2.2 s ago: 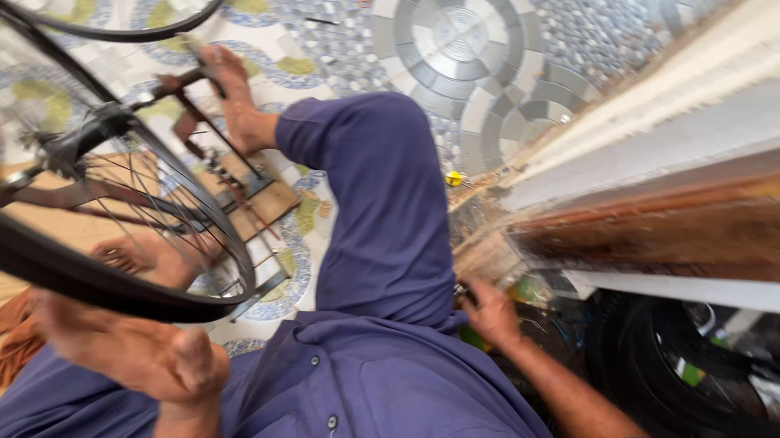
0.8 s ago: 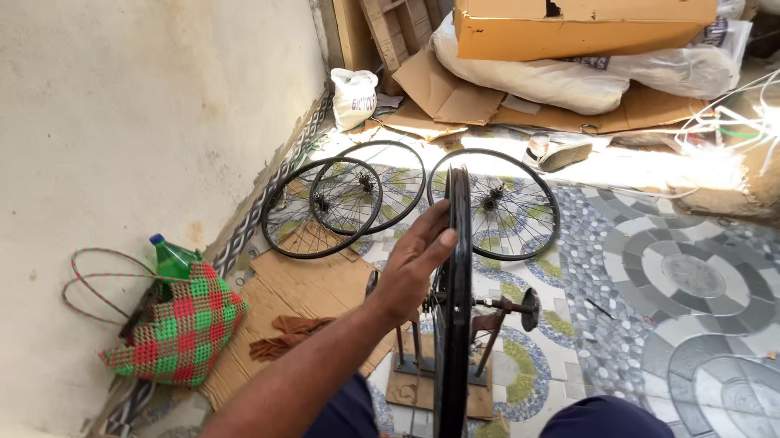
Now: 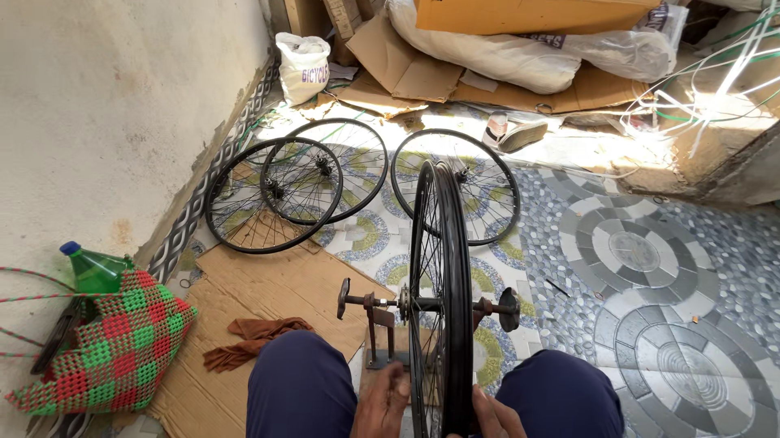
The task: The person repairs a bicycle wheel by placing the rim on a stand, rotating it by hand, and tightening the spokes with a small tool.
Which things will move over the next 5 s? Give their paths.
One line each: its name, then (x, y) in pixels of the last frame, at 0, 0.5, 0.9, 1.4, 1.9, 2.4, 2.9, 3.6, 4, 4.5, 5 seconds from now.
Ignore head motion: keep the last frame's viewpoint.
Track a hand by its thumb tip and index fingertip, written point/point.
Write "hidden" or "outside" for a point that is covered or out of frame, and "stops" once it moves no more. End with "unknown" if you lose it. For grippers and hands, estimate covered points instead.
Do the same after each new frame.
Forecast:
left hand: (398, 379)/(392, 365) (386, 375)/(420, 384) (410, 390)/(421, 400) (390, 376)/(411, 379) (414, 399)/(430, 408) (419, 402)/(417, 406) (396, 387)/(411, 384) (433, 417)/(449, 393) outside outside outside
right hand: (460, 418)/(476, 390) (471, 418)/(460, 403) outside/(477, 405) outside/(477, 409) outside/(478, 415) outside/(475, 419) outside/(475, 418) outside/(473, 410) outside/(466, 398) (451, 403)/(474, 360) (451, 412)/(477, 365)

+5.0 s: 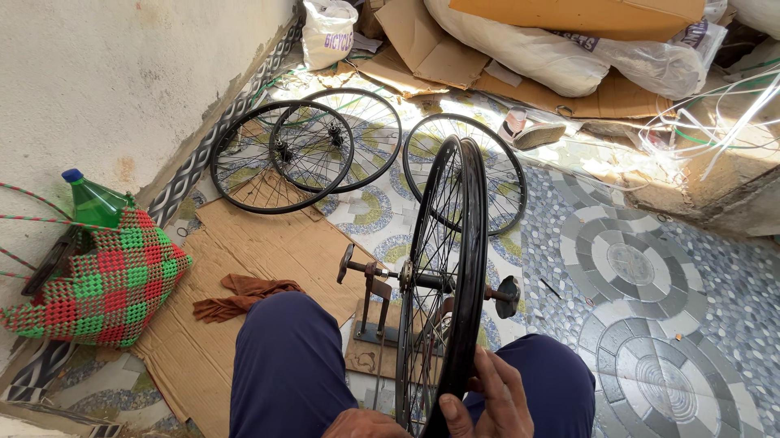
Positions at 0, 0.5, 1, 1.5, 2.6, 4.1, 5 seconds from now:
black spoked bicycle wheel: (436, 282) (439, 280) (445, 268) stops
left hand: outside/(410, 430) (384, 391)/(387, 373) (388, 239)/(376, 243) (394, 239)/(383, 246) (393, 232)/(385, 239) (391, 227)/(386, 233) (387, 223)/(381, 231)
right hand: (447, 384)/(480, 343) (463, 392)/(476, 364) (491, 262)/(491, 263) (477, 281)/(488, 270) (490, 254)/(499, 266) (487, 269)/(496, 277) (501, 277)/(488, 285)

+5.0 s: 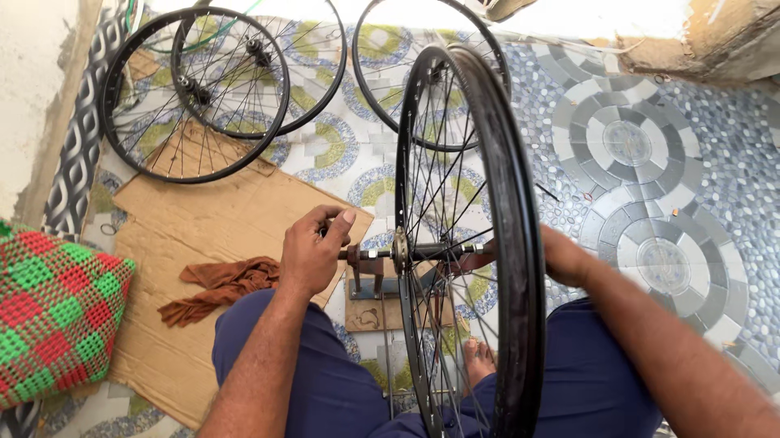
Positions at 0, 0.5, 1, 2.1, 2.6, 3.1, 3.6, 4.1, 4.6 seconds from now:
black spoked bicycle wheel: (439, 251) (439, 251) (439, 251) (426, 258) (418, 252) (428, 255) (432, 251) (442, 246) (438, 243)
left hand: (351, 211)/(347, 215) (346, 215)/(344, 222) (340, 217)/(345, 221) (430, 239)/(423, 203) (422, 221)/(417, 206) (432, 223)/(423, 191) (442, 221)/(426, 206) (441, 237)/(417, 210) (441, 222)/(428, 196)
right hand: (508, 239)/(492, 247) (512, 267)/(500, 237) (523, 271)/(507, 235) (537, 226)/(513, 222) (562, 230)/(544, 221) (561, 201)/(523, 204) (539, 213)/(522, 216) (534, 221)/(522, 203) (535, 206)/(525, 206)

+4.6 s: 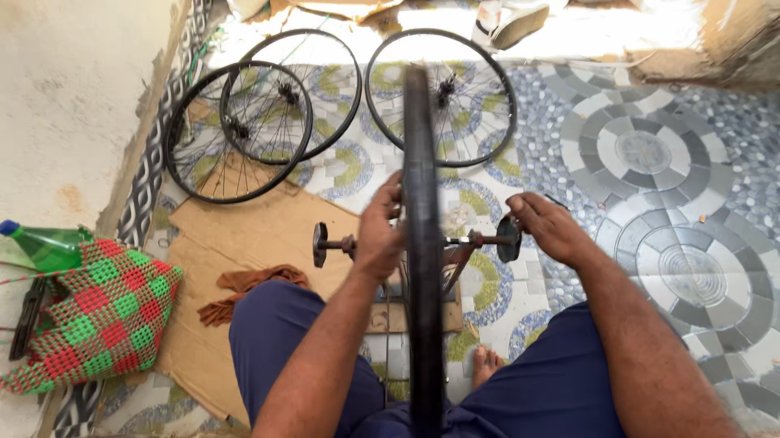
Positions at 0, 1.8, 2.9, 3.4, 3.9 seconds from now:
black spoked bicycle wheel: (420, 237) (306, 185) (364, 221) (390, 202) (430, 210)
metal truing stand with wooden base: (414, 280) outside (761, 300) stops
left hand: (415, 214)/(412, 197) (283, 135)/(288, 151) (392, 191)/(367, 191) (422, 166)/(404, 168) (469, 206)/(451, 203)
right hand: (515, 203)/(513, 206) outside (554, 414)/(566, 407) (527, 408)/(540, 401) outside

